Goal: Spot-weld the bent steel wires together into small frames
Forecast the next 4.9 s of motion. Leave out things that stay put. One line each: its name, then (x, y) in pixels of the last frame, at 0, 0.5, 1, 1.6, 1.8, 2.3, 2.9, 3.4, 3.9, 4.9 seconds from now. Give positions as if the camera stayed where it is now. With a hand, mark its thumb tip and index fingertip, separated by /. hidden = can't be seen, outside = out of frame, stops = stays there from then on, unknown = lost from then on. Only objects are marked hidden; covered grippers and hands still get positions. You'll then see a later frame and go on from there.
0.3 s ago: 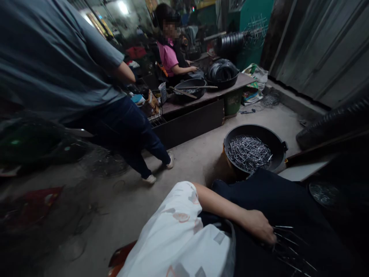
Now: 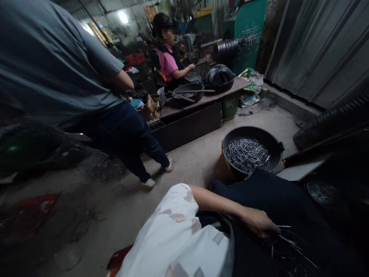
bent steel wire frame: hidden hidden (311, 207) (348, 237) (358, 240) (365, 235) outside outside outside outside
left hand: (265, 240)/(268, 242) (260, 240)/(270, 241) (314, 217)/(312, 216) (343, 244)/(336, 238) (357, 248)/(343, 239) (364, 243)/(349, 235) outside/(356, 234) outside/(359, 223) outside/(363, 220) outside

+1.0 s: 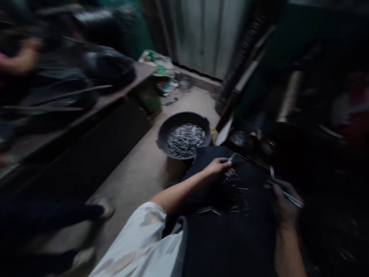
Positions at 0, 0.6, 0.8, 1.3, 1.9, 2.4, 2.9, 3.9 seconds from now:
bent steel wire frame: (232, 158) (251, 164) (254, 162) (255, 158) (256, 155) (255, 146) (255, 145) (258, 130)
bunch of short straight steel wires: hidden (263, 186) (265, 184) (266, 180) (268, 176) (267, 167) (268, 165) (274, 147)
left hand: (235, 164)/(235, 164) (250, 170)/(248, 168) (254, 168)/(250, 166) (255, 163)/(251, 162) (257, 159)/(253, 159) (256, 152)/(251, 152) (256, 149)/(252, 149) (261, 131)/(255, 134)

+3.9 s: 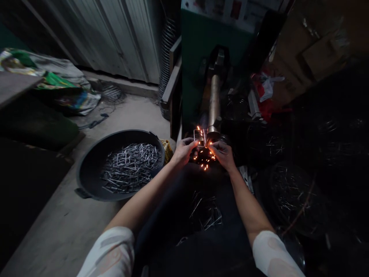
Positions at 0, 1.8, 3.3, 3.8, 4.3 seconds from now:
bent steel wire frame: hidden (188, 178) (201, 161) (200, 156) (200, 155)
bunch of short straight steel wires: (218, 150) (233, 184) (216, 180) (216, 174) (216, 172)
left hand: (201, 140)/(199, 142) (188, 186)/(188, 186) (200, 170)/(198, 161) unknown
right hand: (210, 147)/(209, 147) (223, 187)/(223, 184) (205, 180)/(204, 171) (204, 174)/(203, 165) (205, 172)/(203, 163)

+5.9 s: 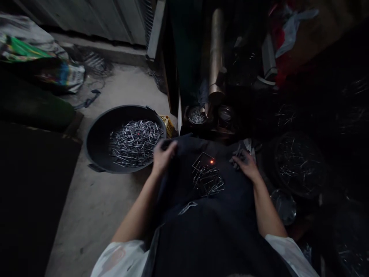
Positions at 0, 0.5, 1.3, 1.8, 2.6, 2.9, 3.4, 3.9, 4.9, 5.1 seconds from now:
bent steel wire frame: hidden hidden (194, 159) (205, 143) (204, 134) (204, 131) (201, 125) (202, 125) (161, 114) hidden
bunch of short straight steel wires: (240, 159) (239, 161) (235, 165) (220, 162) (221, 153) (222, 151) (220, 144) (222, 137) (241, 143) (241, 150)
left hand: (175, 141)/(172, 144) (195, 163)/(196, 163) (189, 159)/(187, 159) (203, 153)/(200, 149) (203, 146)/(200, 143) (202, 143)/(200, 141) (201, 136)/(198, 134) (200, 128)/(197, 127) (161, 119)/(160, 121) (170, 141)/(168, 139)

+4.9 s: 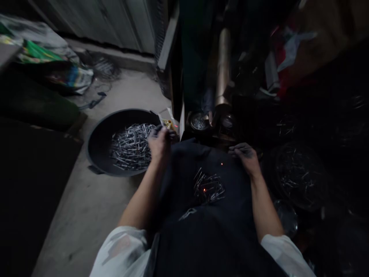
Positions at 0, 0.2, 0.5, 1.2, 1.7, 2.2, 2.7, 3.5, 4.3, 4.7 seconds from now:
bent steel wire frame: hidden hidden hidden (207, 151) (208, 146) (208, 143) (207, 137) (206, 126) (189, 119) hidden
bunch of short straight steel wires: (243, 152) (243, 160) (239, 160) hidden hidden hidden hidden hidden hidden hidden
left hand: (167, 126)/(165, 127) (174, 148)/(172, 145) (204, 173)/(204, 176) (205, 157)/(202, 153) (207, 152)/(204, 147) (207, 149)/(204, 144) (205, 145)/(203, 140) (206, 129)/(202, 125) (186, 122)/(182, 120) (196, 162)/(194, 160)
right hand: (234, 149)/(234, 148) (234, 158)/(237, 156) (231, 157)/(235, 156) (211, 167)/(209, 154) (212, 163)/(210, 151) (212, 161)/(210, 149) (211, 157)/(209, 145) (212, 138)/(216, 136) (233, 145)/(229, 136) (231, 163)/(229, 164)

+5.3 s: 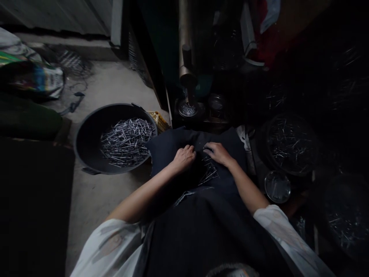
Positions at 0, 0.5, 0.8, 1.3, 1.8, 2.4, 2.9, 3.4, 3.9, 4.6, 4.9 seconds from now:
bent steel wire frame: hidden hidden (190, 146) (192, 137) (191, 132) (189, 125) (187, 120) (185, 117) (183, 114) (179, 93) (174, 93)
left hand: (192, 156)/(193, 158) (192, 147)/(194, 142) (188, 152)/(187, 156) (190, 140)/(193, 137) (191, 139)/(190, 132) (189, 134)/(188, 126) (188, 131)/(187, 122) (185, 126)/(185, 118) (184, 119)/(184, 114) (181, 98)/(180, 97) (179, 102)/(177, 100)
right hand: (205, 150)/(204, 150) (198, 151)/(198, 155) (202, 142)/(203, 143) (196, 153)/(193, 138) (196, 147)/(192, 133) (195, 143)/(191, 127) (194, 139)/(190, 123) (192, 135)/(187, 120) (190, 127)/(192, 115) (195, 102)/(195, 108) (205, 117)/(206, 123)

